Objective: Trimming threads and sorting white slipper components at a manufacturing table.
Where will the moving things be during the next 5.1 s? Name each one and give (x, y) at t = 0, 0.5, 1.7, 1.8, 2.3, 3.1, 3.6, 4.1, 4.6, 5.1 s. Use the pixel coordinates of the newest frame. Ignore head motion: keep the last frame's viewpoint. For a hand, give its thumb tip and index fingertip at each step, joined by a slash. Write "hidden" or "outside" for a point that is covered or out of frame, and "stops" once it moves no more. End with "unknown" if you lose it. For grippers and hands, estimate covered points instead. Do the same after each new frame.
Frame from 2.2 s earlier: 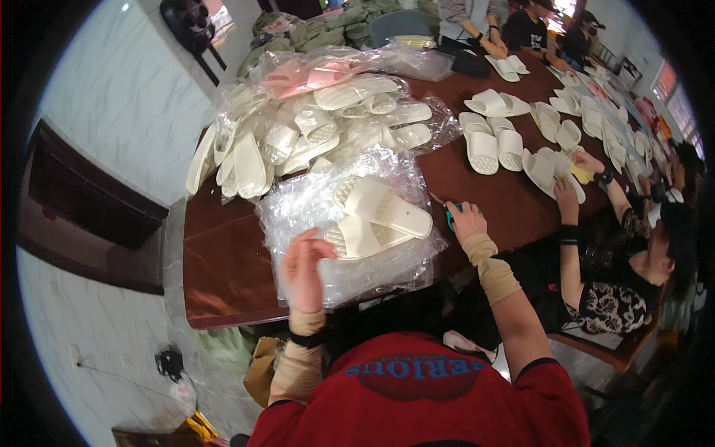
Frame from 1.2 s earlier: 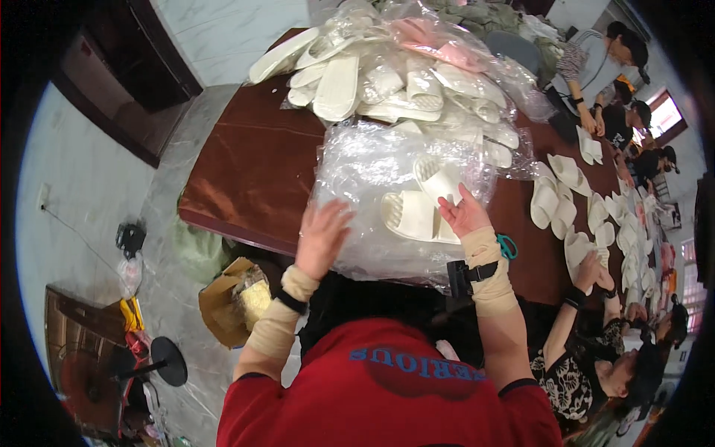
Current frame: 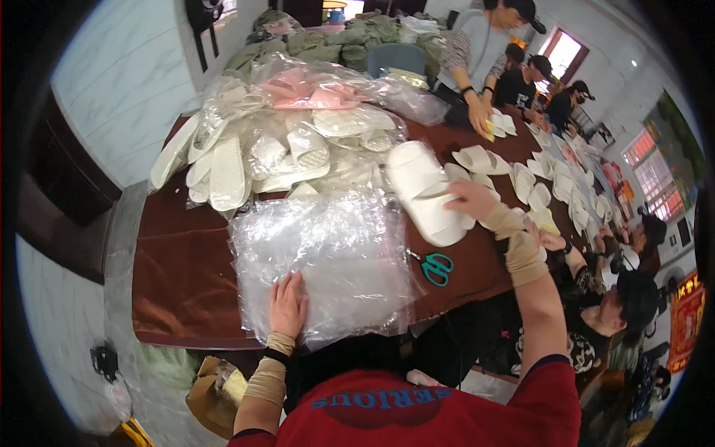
pair of white slippers: (355, 126) (354, 125) hidden hidden (331, 271) (333, 268) (331, 266) (327, 262) (331, 257) (441, 193)
clear plastic slipper bag: (359, 127) (357, 125) (329, 269) (329, 269) (331, 271) (330, 271) (324, 270) (315, 270) (325, 267) (325, 267)
right hand: (447, 208)/(449, 195) (382, 151)/(376, 134) (385, 199)/(382, 203) (395, 208)/(392, 213) (363, 275)/(372, 266) (380, 271)/(387, 265) (382, 256)/(385, 245) (377, 260)/(377, 243) (379, 259)/(382, 240) (482, 230)/(491, 216)

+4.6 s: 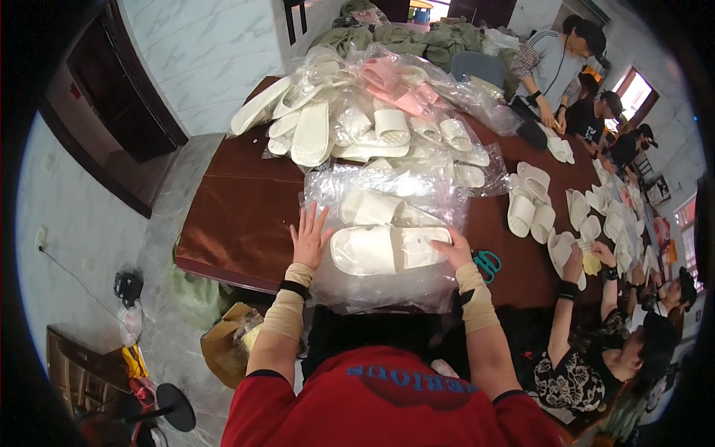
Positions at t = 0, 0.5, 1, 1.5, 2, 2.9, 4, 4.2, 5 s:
pair of white slippers: (389, 232) (502, 193) (426, 233) (539, 174) (510, 166) stops
pair of white slippers: (440, 131) (440, 131) (440, 131) (440, 131) (440, 131) (443, 130) (377, 246) stops
clear plastic slipper bag: (440, 131) (440, 131) (440, 131) (440, 131) (440, 131) (447, 132) (387, 243) (386, 246) (394, 241)
right hand: (434, 243)/(440, 226) (534, 231)/(544, 220) (469, 245)/(474, 235) (557, 189)/(571, 185) (460, 166)/(456, 151) (465, 147)/(465, 144) (446, 223)/(446, 227) (426, 245)/(427, 249) (456, 244)/(462, 241)

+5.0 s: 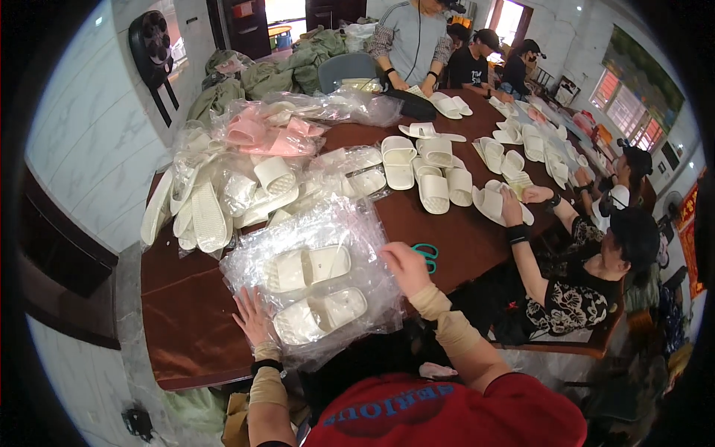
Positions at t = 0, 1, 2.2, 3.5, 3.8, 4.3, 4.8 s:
pair of white slippers: (313, 291) (313, 291) (310, 281) (381, 237) (442, 148) (444, 164) hidden
pair of white slippers: (357, 171) (357, 171) (357, 171) (357, 171) (357, 171) (347, 174) (378, 158)
clear plastic slipper bag: (321, 287) (317, 298) (302, 291) (317, 283) stops
clear plastic slipper bag: (353, 171) (353, 171) (353, 171) (353, 171) (353, 171) (347, 174) (380, 155)
left hand: (269, 307)/(254, 288) (271, 306)/(256, 287) (241, 300)/(239, 285) (261, 293)/(248, 278) (261, 293)/(247, 279) unknown
right hand: (380, 258)/(385, 252) (358, 302)/(361, 295) (332, 261)/(332, 254) (407, 210)/(414, 209) (473, 150)/(481, 147) (360, 174)/(360, 164) (400, 130)/(402, 127)

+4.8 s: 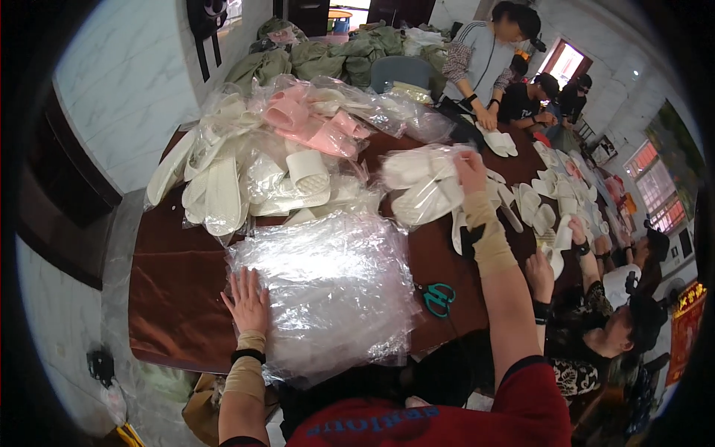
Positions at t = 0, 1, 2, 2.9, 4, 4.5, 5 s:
pair of white slippers: (425, 184) hidden (297, 304) (287, 307) (304, 301) (312, 288) (310, 290)
clear plastic slipper bag: (427, 181) (308, 304) (304, 312) (300, 317) (306, 313) (309, 309) (312, 312)
right hand: (452, 159)/(456, 156) (378, 283)/(374, 275) (359, 287)/(363, 283) (326, 295)/(328, 294) (343, 287)/(340, 283) (346, 293)/(341, 280) (343, 290)/(343, 273)

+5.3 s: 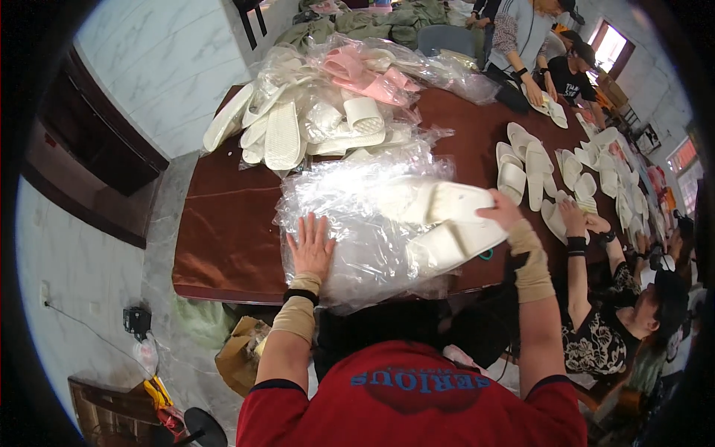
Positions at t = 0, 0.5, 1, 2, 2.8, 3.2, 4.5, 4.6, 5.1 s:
pair of white slippers: (442, 223) (371, 209) (500, 148) (487, 150) stops
pair of white slippers: (279, 136) (279, 136) (279, 136) (264, 141) (372, 190) (382, 245) (383, 235) (381, 237) (394, 232)
clear plastic slipper bag: (363, 240) (383, 222) (383, 222) (383, 222) (383, 222) hidden hidden hidden hidden
clear plastic slipper bag: (279, 136) (279, 136) (279, 136) (263, 143) (379, 169) (367, 231) (365, 234) (363, 234) (373, 231)
left hand: (332, 241)/(323, 217) (325, 242)/(319, 220) (331, 240)/(324, 217) (264, 155)/(242, 158) (332, 156)/(300, 91) (317, 184)/(330, 180) (322, 222)/(314, 199) stops
right hand: (478, 214)/(479, 196) (431, 209)/(433, 190) (529, 168)/(535, 164) (397, 252)/(396, 226) (397, 244)/(395, 219) (415, 233)/(408, 218) (404, 252)/(401, 235) (402, 248)/(399, 231) (467, 216)/(463, 211)

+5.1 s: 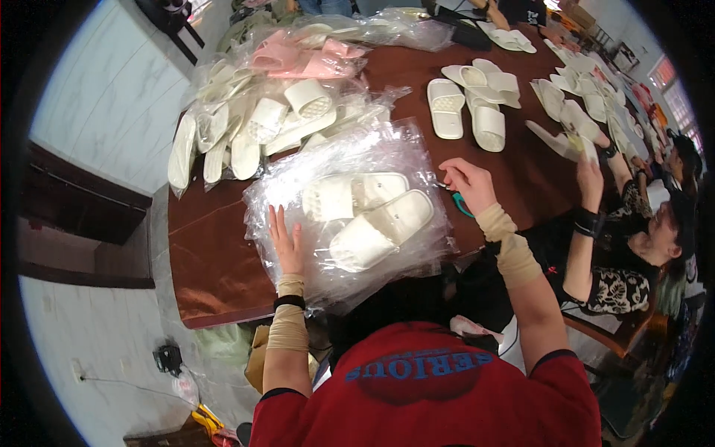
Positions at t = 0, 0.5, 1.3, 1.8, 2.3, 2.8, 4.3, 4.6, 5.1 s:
pair of white slippers: (369, 215) (364, 217) (379, 199) (360, 203) (370, 217) (370, 217) (345, 227) stops
teal-handled scissors: (461, 202) (461, 202) (461, 202) (461, 202) (464, 195) (457, 195) (363, 243) (356, 244) (366, 223)
left hand: (297, 226)/(279, 209) (285, 225)/(286, 227) (295, 235)/(286, 216) unknown
right hand: (443, 178)/(438, 174) (397, 215)/(394, 180) (413, 207)/(420, 182) (410, 219)/(419, 194) (464, 203)/(465, 189) (461, 208)/(461, 190) (376, 248)/(368, 220) (366, 248)/(364, 226) (378, 226)/(374, 204)

